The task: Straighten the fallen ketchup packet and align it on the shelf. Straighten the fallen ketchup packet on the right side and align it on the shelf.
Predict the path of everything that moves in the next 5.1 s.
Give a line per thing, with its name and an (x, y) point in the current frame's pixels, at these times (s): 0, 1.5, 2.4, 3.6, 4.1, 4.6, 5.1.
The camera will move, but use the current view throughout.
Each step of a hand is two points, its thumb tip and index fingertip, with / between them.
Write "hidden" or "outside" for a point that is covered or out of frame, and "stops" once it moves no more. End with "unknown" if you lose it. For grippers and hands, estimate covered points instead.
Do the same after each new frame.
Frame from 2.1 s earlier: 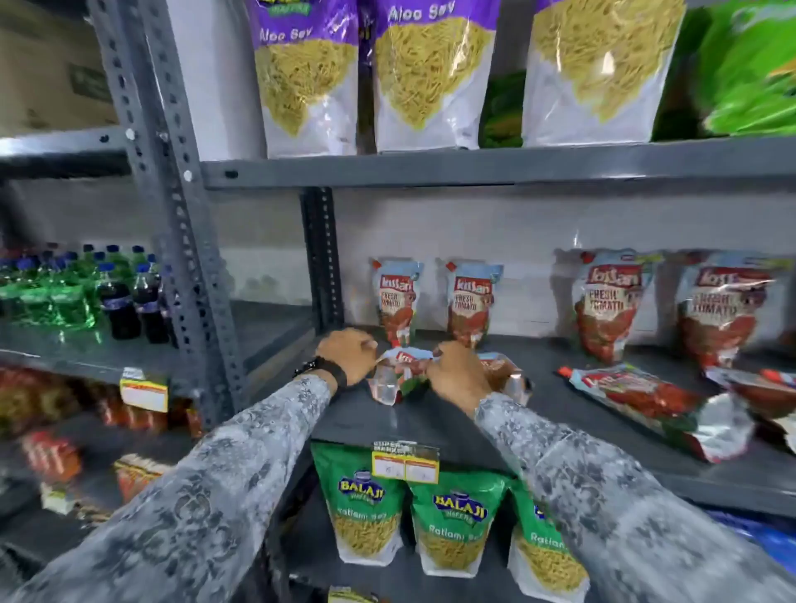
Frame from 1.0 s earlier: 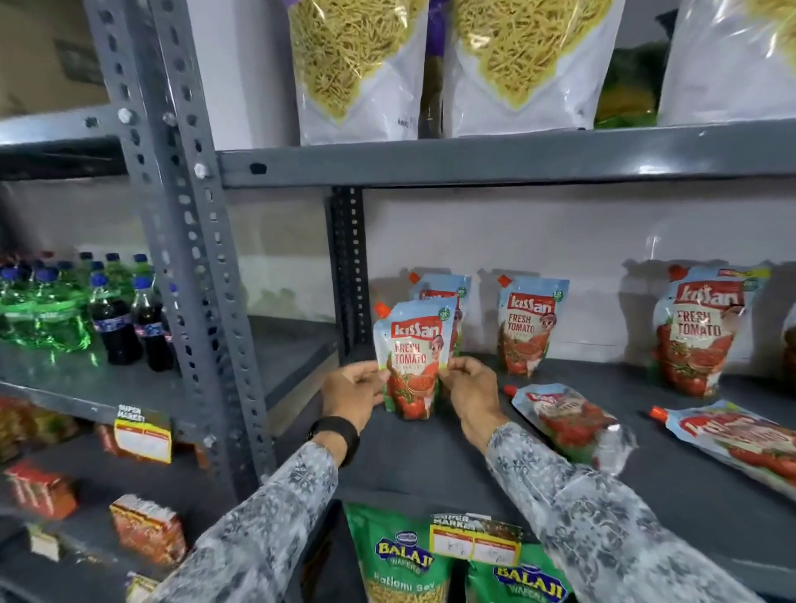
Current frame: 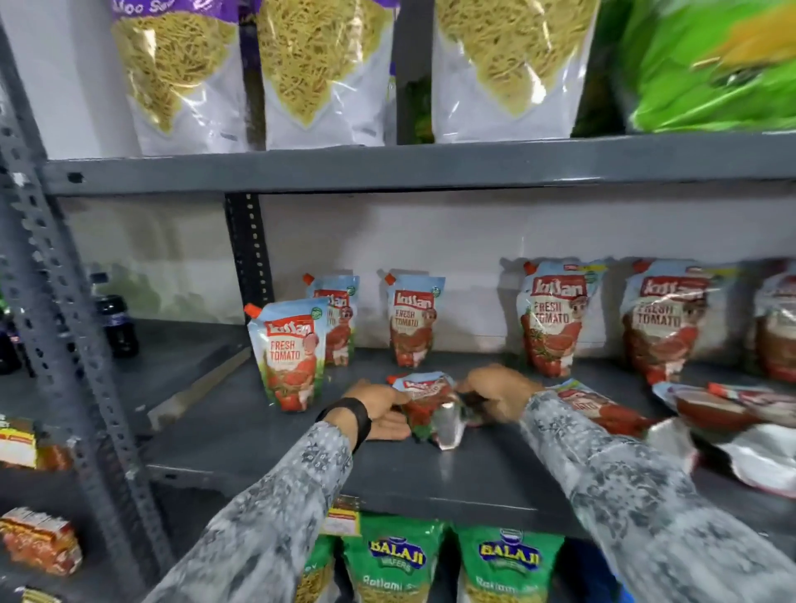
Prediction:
small Kissan ketchup pouch: (429, 404) (411, 356) (387, 362) stops
large Kissan ketchup pouch: (609, 414) (609, 414) (585, 415) (538, 354) stops
large Kissan ketchup pouch: (728, 429) (728, 429) (728, 429) (728, 429) (750, 436) (741, 442) (741, 316)
left hand: (412, 399)/(398, 402) (410, 381)/(408, 364) (594, 424)/(584, 411) (530, 361)/(517, 343) (754, 403)/(701, 412) (741, 428)/(694, 421) (738, 357)/(695, 314)
right hand: (459, 397)/(455, 399) (519, 348)/(514, 333) (617, 402)/(615, 396) (650, 354)/(660, 326) outside (769, 427)/(779, 429) (753, 368)/(757, 318)

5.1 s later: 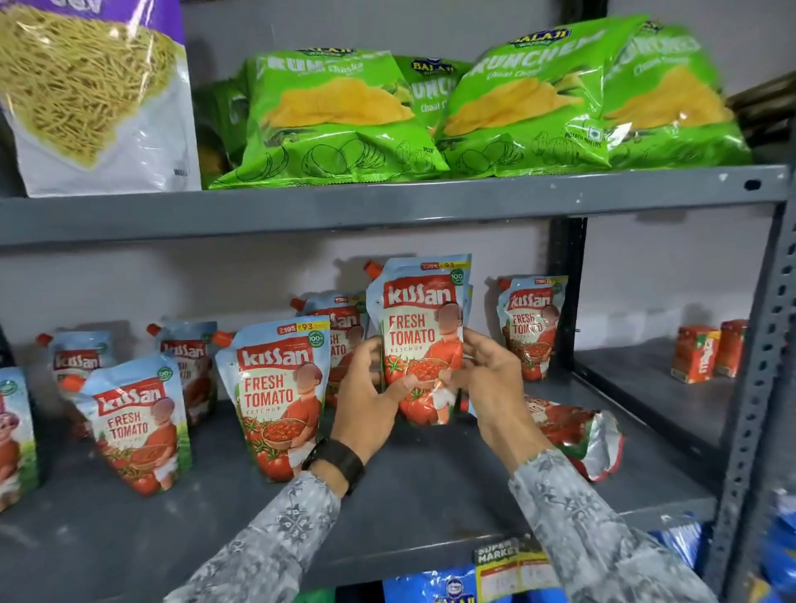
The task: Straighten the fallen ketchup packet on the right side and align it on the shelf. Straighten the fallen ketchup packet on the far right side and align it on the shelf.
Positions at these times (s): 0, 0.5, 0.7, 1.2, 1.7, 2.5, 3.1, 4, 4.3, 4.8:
large Kissan ketchup pouch: (420, 339) (415, 380) (421, 380) (464, 377) (464, 377) (464, 377) (464, 377) (428, 382) (474, 382) (475, 382)
large Kissan ketchup pouch: (570, 433) (570, 433) (570, 433) (563, 430) (548, 356) (554, 368) (588, 364) stops
left hand: (419, 378)/(391, 341) (414, 421)/(383, 383) (397, 402)/(377, 387) (557, 421)/(539, 424) (551, 368)/(521, 347) (562, 417)/(543, 376) (599, 418)/(566, 369) (419, 425)/(402, 381) (467, 426)/(453, 384) (454, 432)/(431, 392)
right hand: (445, 383)/(453, 336) (437, 413)/(439, 380) (471, 383)/(469, 359) (568, 411)/(580, 407) (573, 343)/(583, 339) (573, 407)/(578, 373) (602, 404)/(619, 365) (434, 432)/(434, 384) (482, 432)/(481, 387) (502, 430)/(518, 398)

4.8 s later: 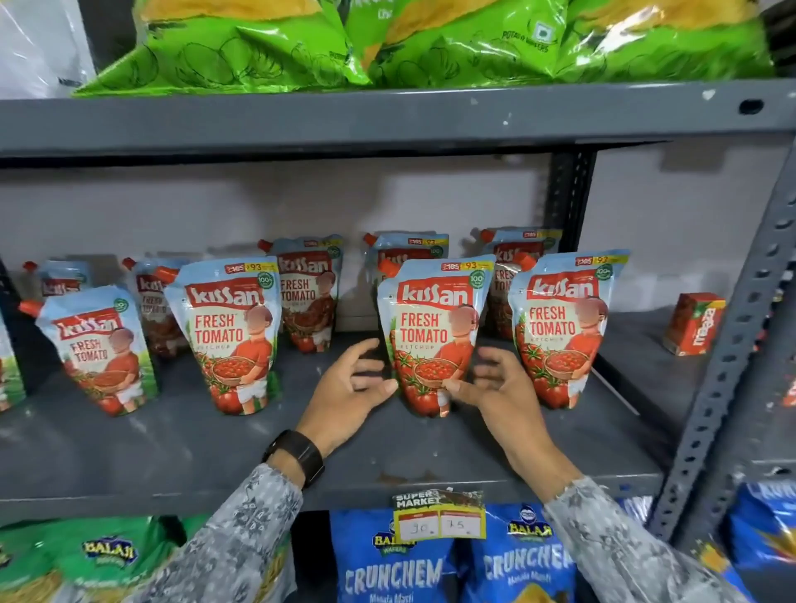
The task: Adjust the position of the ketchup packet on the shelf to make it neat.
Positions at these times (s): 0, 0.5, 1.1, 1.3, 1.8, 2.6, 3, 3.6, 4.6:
small Kissan ketchup pouch: (97, 351) (97, 351) (97, 351) (97, 351) (97, 351) (109, 349) (91, 358) (67, 360) (67, 360)
large Kissan ketchup pouch: (229, 336) (229, 336) (238, 337) (274, 340) (287, 342) stops
large Kissan ketchup pouch: (430, 336) (451, 342) stops
left hand: (395, 382)/(380, 342) (202, 379)/(189, 367) (224, 380)/(210, 336) (259, 387)/(247, 340) (266, 394)/(258, 351) (70, 398)/(75, 352) (56, 401)/(76, 360) outside outside
right hand: (446, 385)/(472, 355) (266, 399)/(281, 372) (241, 387)/(270, 344) (279, 391)/(301, 349) (294, 395)/(334, 361) (90, 390)/(120, 353) (80, 395)/(105, 361) outside outside

